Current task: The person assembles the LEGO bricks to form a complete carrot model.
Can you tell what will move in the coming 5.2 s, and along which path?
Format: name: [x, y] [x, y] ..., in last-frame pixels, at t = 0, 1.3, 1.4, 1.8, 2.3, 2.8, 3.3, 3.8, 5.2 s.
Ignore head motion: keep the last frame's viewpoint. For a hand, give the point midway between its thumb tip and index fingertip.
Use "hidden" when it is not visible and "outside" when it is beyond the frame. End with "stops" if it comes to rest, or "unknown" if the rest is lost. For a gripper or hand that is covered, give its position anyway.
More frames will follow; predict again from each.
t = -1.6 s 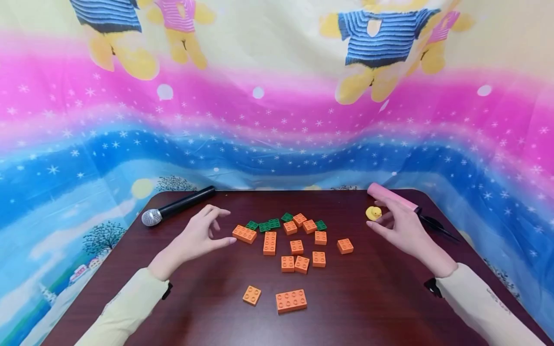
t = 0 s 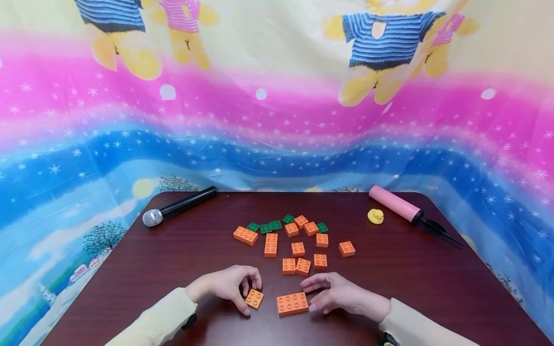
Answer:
light orange square LEGO plate: [255, 299] [258, 296] [259, 296] [266, 295] [275, 293] [283, 293] [284, 293] [286, 295] hidden
orange 2x4 LEGO brick: [293, 304] [291, 305] [291, 305] [291, 304] [295, 289] [298, 286] [301, 288] [301, 289] [291, 292]
left hand: [250, 300] [253, 296] [254, 296] [262, 295] [272, 295] [279, 295] [280, 295] [283, 295] [279, 294]
right hand: [301, 294] [293, 302] [293, 303] [295, 304] [298, 287] [301, 285] [304, 287] [305, 288] [294, 290]

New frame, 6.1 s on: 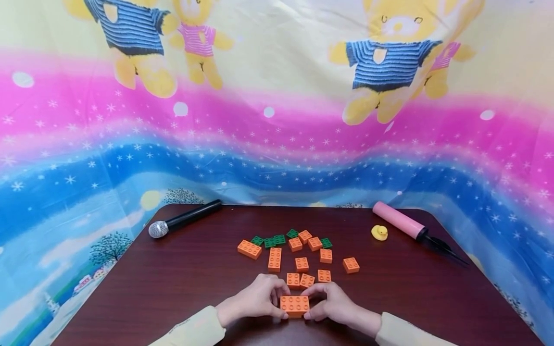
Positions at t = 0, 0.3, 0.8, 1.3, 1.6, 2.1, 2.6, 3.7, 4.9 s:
orange 2x4 LEGO brick: [274, 259] [274, 259] [274, 259] [274, 259] [274, 259] [274, 259] [274, 259] [275, 256] [294, 268]
left hand: [284, 307] [285, 306] [282, 306] [282, 307] [282, 307] [282, 306] [276, 274] [268, 266] [283, 274]

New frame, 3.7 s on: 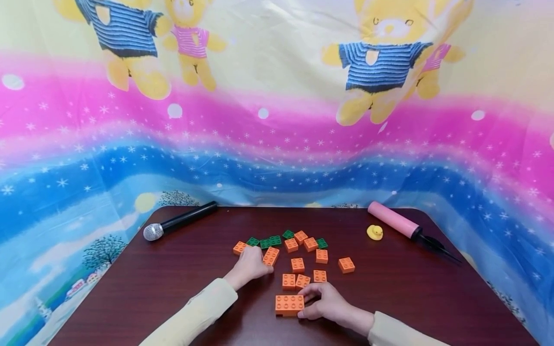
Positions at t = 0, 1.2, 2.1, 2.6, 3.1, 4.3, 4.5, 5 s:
orange 2x4 LEGO brick: [271, 257] [290, 269] [304, 294] stops
left hand: [264, 267] [278, 275] [289, 296] [287, 298] stops

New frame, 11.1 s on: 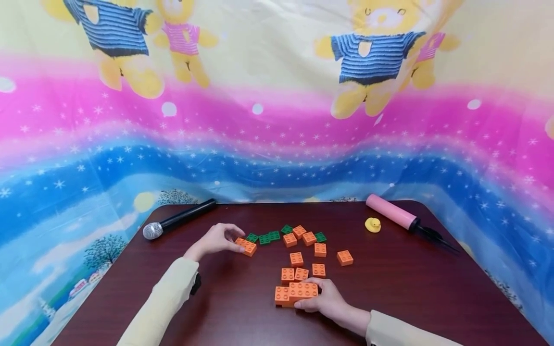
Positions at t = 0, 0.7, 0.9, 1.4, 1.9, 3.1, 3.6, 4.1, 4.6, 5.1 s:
orange 2x4 LEGO brick: [246, 247] [245, 246] [245, 247] [244, 247] [249, 253] [274, 286] stops
left hand: [240, 242] [236, 243] [237, 244] [236, 246] [240, 253] [263, 286] [265, 286] [268, 288] stops

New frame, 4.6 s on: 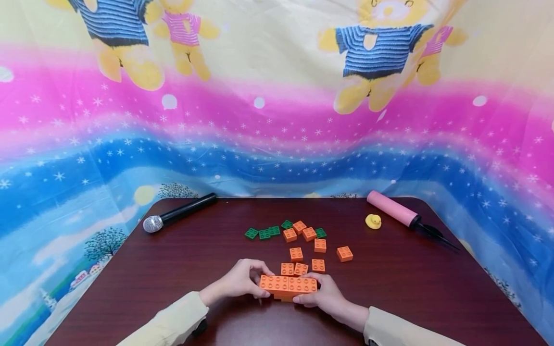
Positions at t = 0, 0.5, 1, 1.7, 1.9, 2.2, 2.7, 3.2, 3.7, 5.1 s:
orange 2x2 LEGO brick: [287, 269] [287, 269] [287, 269] [287, 269] [287, 269] [287, 269] [287, 269] [287, 269] [275, 263] [263, 279]
left hand: [268, 286] [268, 287] [268, 288] [268, 288] [267, 272] [272, 258] [281, 268] [281, 269] [271, 263] [260, 279]

